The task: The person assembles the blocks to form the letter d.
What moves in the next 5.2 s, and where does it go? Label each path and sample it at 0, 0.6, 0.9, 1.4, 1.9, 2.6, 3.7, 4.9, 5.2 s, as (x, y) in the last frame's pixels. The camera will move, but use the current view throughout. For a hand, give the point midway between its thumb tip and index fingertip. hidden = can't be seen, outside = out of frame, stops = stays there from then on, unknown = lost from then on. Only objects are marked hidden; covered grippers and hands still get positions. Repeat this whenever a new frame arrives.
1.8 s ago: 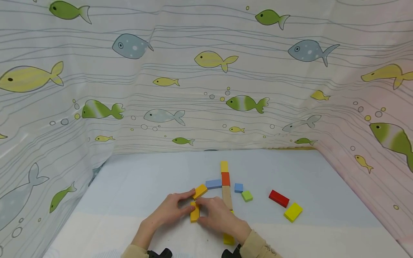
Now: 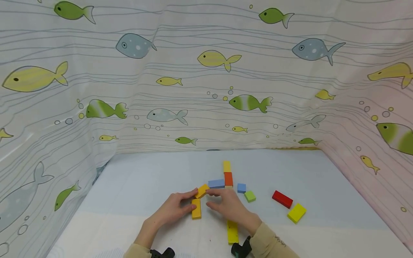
right hand: (201, 200) (205, 202) (212, 202) (230, 199) (246, 195) (266, 194) (281, 197) (273, 197) (272, 197)

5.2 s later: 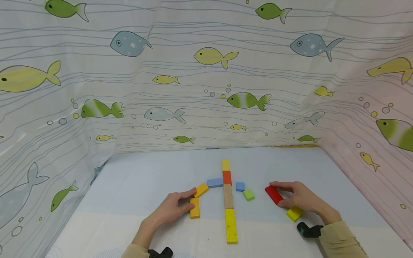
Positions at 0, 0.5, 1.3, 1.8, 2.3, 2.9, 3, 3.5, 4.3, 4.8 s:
dark red rectangular block: (274, 195) (273, 195) (270, 194) (259, 193) (247, 198) (225, 202) (224, 203) (209, 207) (205, 230) (203, 229)
right hand: (270, 195) (269, 195) (266, 194) (256, 193) (243, 198) (220, 202) (218, 203) (203, 209) (197, 233) (196, 233)

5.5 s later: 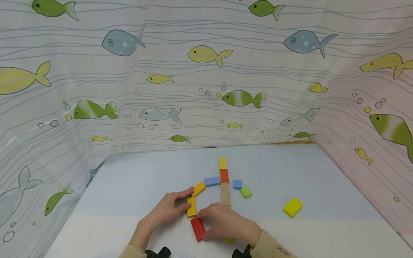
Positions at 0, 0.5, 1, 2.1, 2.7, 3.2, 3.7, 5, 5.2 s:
right hand: (194, 231) (194, 230) (195, 228) (208, 216) (236, 208) (255, 204) (275, 204) (289, 203) (288, 202)

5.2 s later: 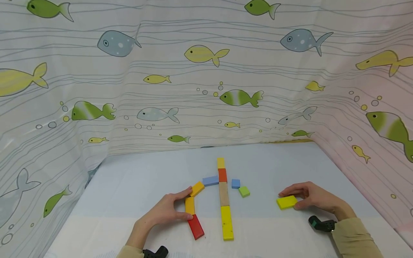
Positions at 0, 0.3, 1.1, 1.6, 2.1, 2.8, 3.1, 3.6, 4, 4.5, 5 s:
yellow rectangular block: (286, 202) (286, 201) (283, 199) (284, 200) (281, 199) (263, 194) (258, 194) (250, 198) (240, 203) (224, 216) (217, 221)
right hand: (286, 201) (285, 201) (281, 199) (281, 200) (278, 199) (259, 194) (254, 195) (245, 199) (235, 205) (218, 216) (211, 222)

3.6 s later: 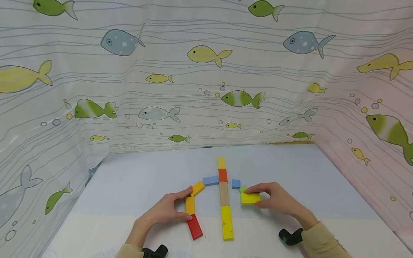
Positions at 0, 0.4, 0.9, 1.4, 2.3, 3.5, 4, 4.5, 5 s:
yellow rectangular block: (250, 199) (241, 203) (224, 216) (218, 221) (209, 241) (206, 242) stops
right hand: (246, 199) (235, 205) (219, 216) (211, 222) (202, 242) (201, 245) (201, 245) (200, 245) (204, 239)

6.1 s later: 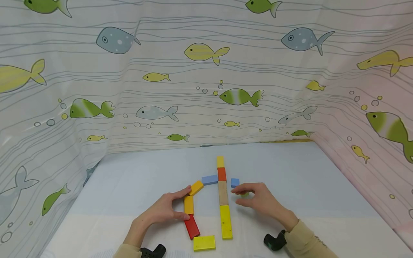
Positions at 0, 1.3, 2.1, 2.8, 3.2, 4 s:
small green square block: (244, 193) (244, 190) (243, 192) (242, 198) (240, 200) (238, 205)
right hand: (230, 199) (241, 191) (241, 192) (239, 198) (238, 200) (235, 206)

